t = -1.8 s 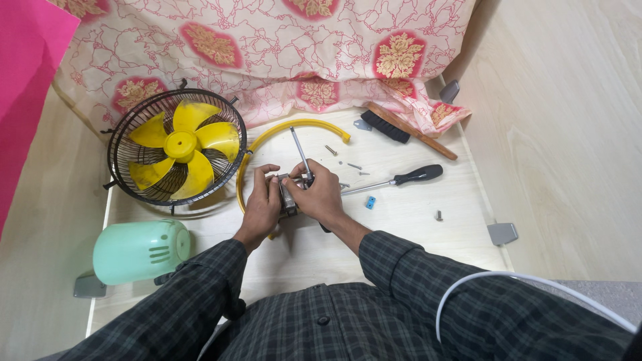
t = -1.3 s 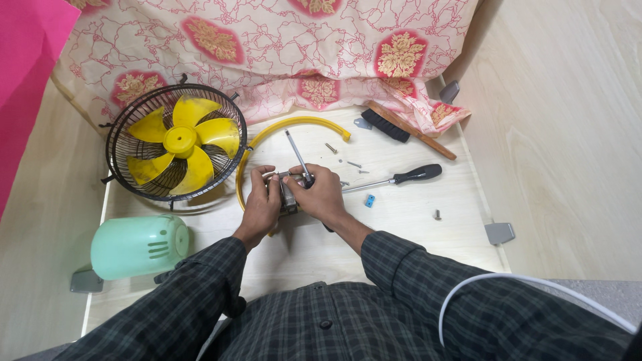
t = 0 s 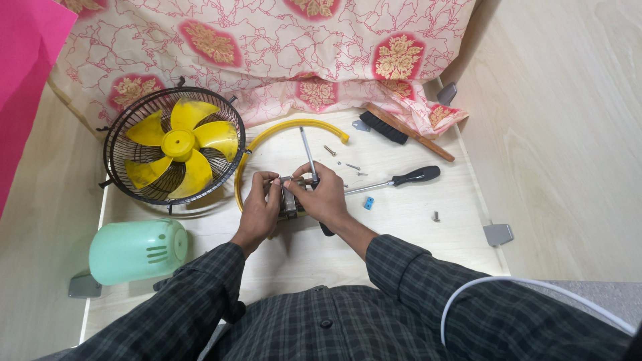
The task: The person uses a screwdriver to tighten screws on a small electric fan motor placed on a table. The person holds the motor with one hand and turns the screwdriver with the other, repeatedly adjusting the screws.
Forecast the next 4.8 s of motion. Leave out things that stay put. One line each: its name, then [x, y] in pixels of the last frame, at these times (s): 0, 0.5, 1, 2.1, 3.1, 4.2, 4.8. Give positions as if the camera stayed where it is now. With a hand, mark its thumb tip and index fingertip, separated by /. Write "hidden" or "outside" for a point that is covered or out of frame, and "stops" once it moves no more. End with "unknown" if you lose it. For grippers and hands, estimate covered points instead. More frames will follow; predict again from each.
black-handled Phillips screwdriver: [315, 178] [344, 171] [347, 179] [345, 182] [345, 168] [342, 161] [302, 172]
left hand: [278, 181]/[275, 178] [300, 195]/[280, 177] [302, 195]/[279, 180] [302, 197]/[281, 180] [301, 194]/[278, 177] [302, 194]/[278, 176] [297, 197]/[277, 176]
right hand: [285, 183]/[297, 177] [344, 179]/[337, 180] [338, 185]/[338, 185] [344, 187]/[333, 181] [349, 175]/[340, 168] [338, 174]/[340, 170] [288, 184]/[294, 182]

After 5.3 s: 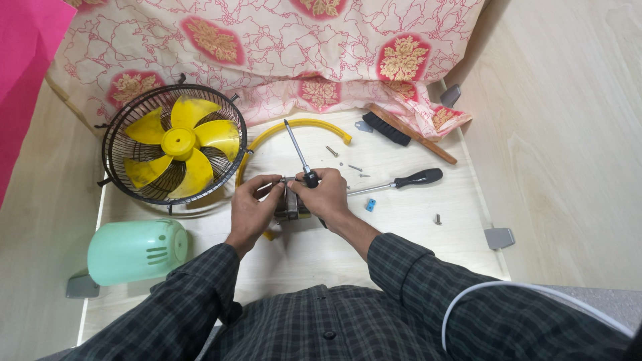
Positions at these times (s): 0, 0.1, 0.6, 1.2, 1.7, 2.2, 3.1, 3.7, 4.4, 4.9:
black-handled Phillips screwdriver: [309, 173] [309, 174] [351, 168] [351, 175] [351, 174] [352, 175] [350, 174] [358, 239] [353, 232] [357, 173]
left hand: [281, 186]/[281, 179] [281, 187]/[282, 180] [295, 195]/[278, 180] stops
right hand: [290, 184]/[298, 183] [290, 185]/[298, 183] [357, 181]/[348, 167] [360, 186]/[345, 171] [361, 187]/[345, 171] [360, 188]/[345, 173] [358, 185]/[345, 171] [350, 174]/[342, 165] [355, 239]/[351, 225] [338, 180]/[346, 186]

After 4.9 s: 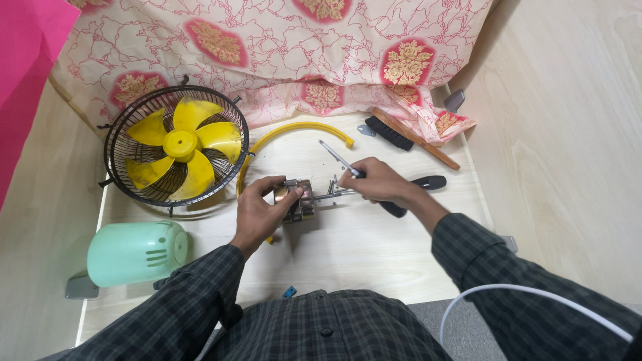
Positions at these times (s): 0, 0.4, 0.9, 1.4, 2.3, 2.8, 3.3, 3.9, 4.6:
black-handled Phillips screwdriver: [359, 175] [314, 178] stops
left hand: [299, 194]/[282, 182] [288, 193]/[284, 180] [283, 195]/[284, 185] [281, 186]/[280, 181] [280, 181]/[283, 181] [281, 185]/[284, 182] [282, 185]/[284, 183] [281, 183]/[286, 181] [283, 176]/[284, 183]
right hand: [340, 182]/[349, 188] [293, 185]/[298, 187] stops

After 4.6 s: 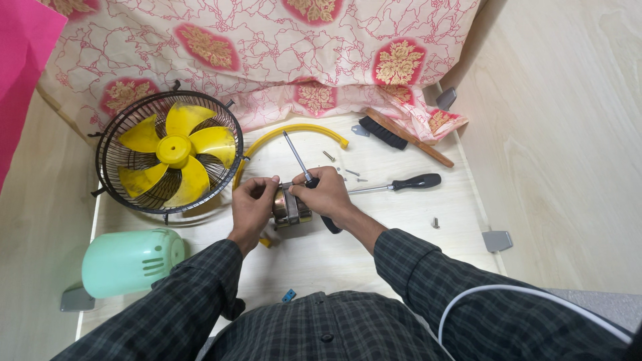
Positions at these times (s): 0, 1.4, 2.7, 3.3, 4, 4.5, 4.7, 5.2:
small metal fan motor: [291, 206] [293, 205] [292, 205] [294, 204] [294, 203] [288, 191] [287, 187] [292, 190]
black-handled Phillips screwdriver: [311, 180] [314, 182] [317, 176] [347, 175] [336, 186] [336, 186] [337, 176] [352, 177]
left hand: [276, 179]/[278, 187] [275, 177]/[285, 185] [278, 186]/[278, 183] [280, 184]/[280, 183] [289, 188]/[274, 184] [301, 197]/[268, 182] [302, 194]/[270, 176] [311, 204]/[277, 175]
right hand: [292, 190]/[296, 187] [294, 191]/[298, 186] [300, 183]/[299, 187] [329, 182]/[335, 181] [322, 198]/[326, 197] [324, 200]/[329, 200] [324, 195]/[326, 185] [345, 186]/[339, 177]

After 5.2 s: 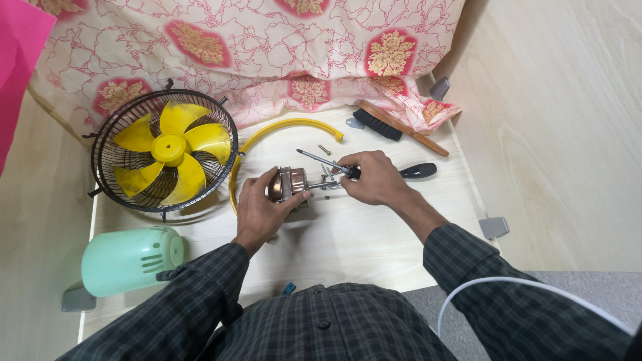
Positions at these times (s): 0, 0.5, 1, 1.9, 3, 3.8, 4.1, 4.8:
black-handled Phillips screwdriver: [349, 171] [349, 197] [349, 191] [347, 188] [353, 186] [354, 179] [353, 180] [348, 177]
left hand: [308, 199]/[274, 172] [305, 214]/[274, 174] [300, 208]/[273, 166] [287, 205]/[284, 197] [282, 205]/[283, 201] [283, 202]/[285, 197] stops
right hand: [342, 181]/[336, 171] [337, 201]/[347, 203] [330, 199]/[339, 197] [333, 196]/[339, 195] [363, 195]/[342, 187] [361, 182]/[348, 179] [358, 185]/[352, 173] [333, 187]/[339, 183]

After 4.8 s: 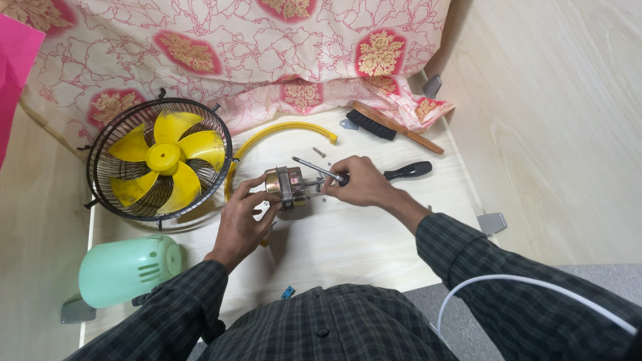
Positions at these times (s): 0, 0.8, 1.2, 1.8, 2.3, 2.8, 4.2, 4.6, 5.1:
black-handled Phillips screwdriver: [341, 179] [310, 184] [310, 185] [311, 185] [310, 185] [311, 186] [314, 188] [314, 188] [327, 178]
right hand: [326, 191]/[332, 187] [293, 203]/[302, 203] [296, 203]/[299, 200] [296, 202]/[300, 200] [296, 202]/[299, 201] [298, 204]/[300, 201] [300, 204]/[297, 202] [300, 204]/[298, 202] [308, 195]/[312, 196]

